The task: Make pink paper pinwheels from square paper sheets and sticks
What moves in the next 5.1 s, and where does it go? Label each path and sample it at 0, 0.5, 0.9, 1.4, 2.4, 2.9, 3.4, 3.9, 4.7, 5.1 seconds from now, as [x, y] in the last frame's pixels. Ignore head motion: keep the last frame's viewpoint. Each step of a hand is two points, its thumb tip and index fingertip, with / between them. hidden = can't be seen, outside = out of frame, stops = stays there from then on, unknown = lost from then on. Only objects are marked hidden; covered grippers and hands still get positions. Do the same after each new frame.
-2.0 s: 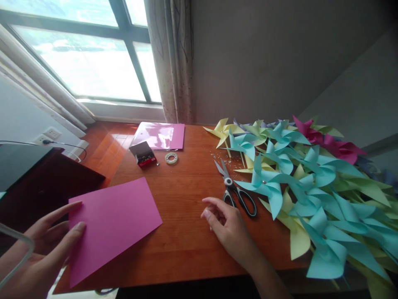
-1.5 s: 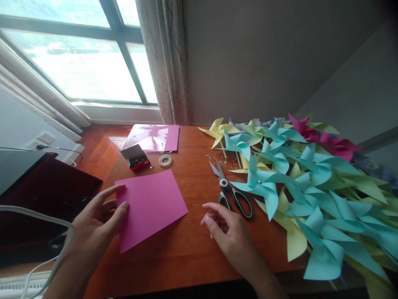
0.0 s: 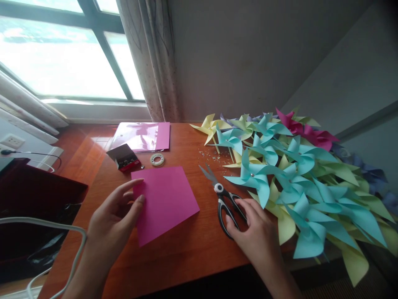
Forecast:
pink square paper sheet: [164, 200] [197, 175] [180, 175] [170, 193] [178, 206] [175, 212] [184, 211] [182, 208] [179, 210] [179, 211]
black and white scissors: [223, 195] [246, 202] [237, 202] [219, 189] stops
left hand: [151, 197]/[145, 183] [189, 179]/[186, 170] [173, 180]/[168, 169] [155, 202]/[153, 193] [162, 222]/[164, 210] [183, 254]/[187, 267] [195, 241]/[196, 251] [198, 235]/[197, 248] stops
right hand: [232, 214]/[235, 201] [254, 225]/[257, 213] [246, 224]/[248, 212] [226, 205]/[229, 195] [193, 243]/[182, 244] [204, 238]/[194, 237] [212, 244]/[203, 243] [204, 249]/[202, 254] [207, 247]/[203, 254] [206, 250]/[206, 257]

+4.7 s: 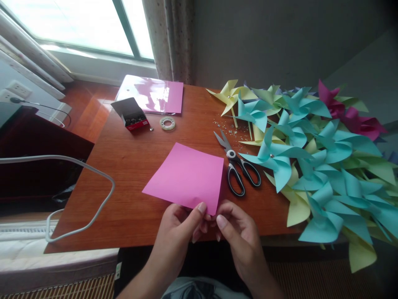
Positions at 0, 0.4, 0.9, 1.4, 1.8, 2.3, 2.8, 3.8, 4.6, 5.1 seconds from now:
left hand: [207, 204]/[206, 215] [208, 205]/[207, 216] [214, 211]/[213, 222] [206, 205]/[207, 216] [207, 205]/[208, 215] [211, 212]/[210, 220] [205, 205]/[203, 216] [204, 205]/[202, 216] [213, 211]/[211, 218] [204, 206]/[203, 218]

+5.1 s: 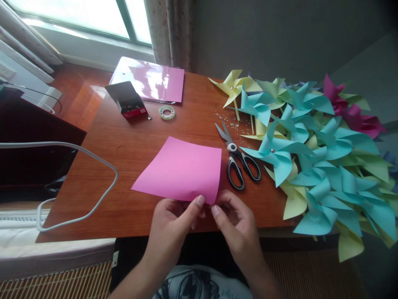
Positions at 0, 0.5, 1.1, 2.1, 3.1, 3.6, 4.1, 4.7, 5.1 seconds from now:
pink square paper sheet: [182, 169] [184, 170] [185, 171] [191, 202] [190, 209] stops
left hand: [204, 198]/[202, 210] [203, 199]/[202, 207] [206, 200]/[204, 208] [215, 233]/[209, 255] [219, 249]/[212, 262] [219, 248]/[211, 269] [222, 251]/[219, 263] [216, 247]/[208, 269] [215, 242]/[211, 261]
right hand: [213, 204]/[211, 210] [213, 206]/[212, 212] [212, 205]/[211, 212] [216, 248]/[214, 259] [217, 259]/[212, 266] [218, 256]/[213, 264] [220, 257]/[220, 269] [218, 257]/[219, 271] [222, 255]/[213, 262]

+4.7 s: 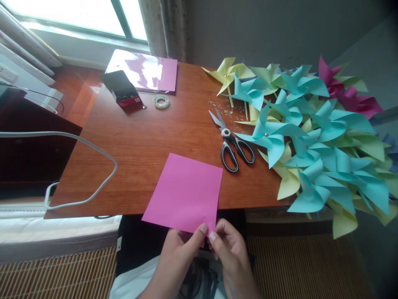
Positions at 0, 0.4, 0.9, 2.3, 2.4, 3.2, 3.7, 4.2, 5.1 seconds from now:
left hand: [209, 222]/[201, 243] [208, 219]/[205, 237] [209, 222]/[205, 240] [208, 223]/[207, 233] [208, 223]/[207, 233] [209, 225]/[207, 239] [205, 222]/[204, 234] [199, 220]/[198, 234] [202, 224]/[204, 232]
right hand: [210, 230]/[212, 244] [214, 230]/[207, 238] [210, 230]/[207, 239] [208, 229]/[208, 240] [208, 229]/[209, 240] [209, 229]/[209, 241] [209, 231]/[203, 233] [209, 228]/[209, 240] [210, 225]/[207, 234]

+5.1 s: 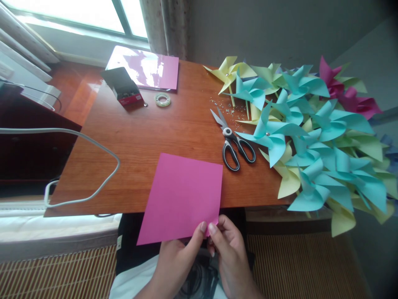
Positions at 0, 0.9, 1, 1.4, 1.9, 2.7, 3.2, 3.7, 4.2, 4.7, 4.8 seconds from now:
pink square paper sheet: [183, 198] [196, 187] [198, 187] [196, 187] [199, 187] [201, 190] [200, 190] [199, 191] [199, 191] [199, 195] [198, 195]
left hand: [204, 222]/[205, 230] [203, 227]/[203, 235] [203, 227]/[203, 236] [206, 229]/[204, 233] [205, 227]/[205, 231] [204, 223]/[201, 239] [206, 226]/[204, 231] [203, 225]/[200, 237] [205, 227]/[202, 228] [203, 229]/[202, 238] [203, 228]/[201, 238]
right hand: [211, 223]/[208, 232] [204, 225]/[200, 229] [205, 225]/[201, 228] [207, 224]/[203, 230] [205, 224]/[200, 232] [205, 224]/[200, 237] [207, 221]/[203, 232] [207, 226]/[202, 232] [207, 225]/[201, 226] [209, 225]/[203, 237] [209, 225]/[203, 236]

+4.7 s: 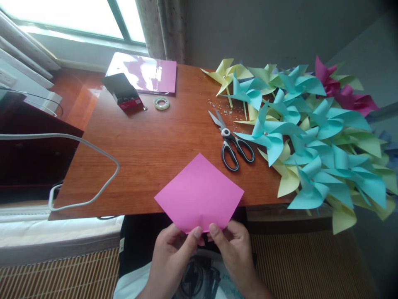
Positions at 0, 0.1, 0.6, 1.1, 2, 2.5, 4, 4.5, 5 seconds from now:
pink square paper sheet: [199, 195] [198, 195] [199, 195] [195, 197] [196, 195] [190, 197] [188, 199] stops
left hand: [204, 228]/[203, 238] [204, 228]/[202, 238] [203, 226]/[201, 228] [203, 228]/[201, 231] [197, 224]/[198, 225] [198, 229]/[197, 233] [198, 230]/[197, 231] [201, 228]/[197, 222] [197, 224]/[194, 221]
right hand: [209, 225]/[204, 237] [209, 225]/[204, 236] [207, 227]/[203, 227] [206, 226]/[202, 232] [206, 224]/[204, 224] [207, 228]/[205, 222] [209, 224]/[207, 217] [208, 220]/[206, 216] [205, 222]/[202, 219]

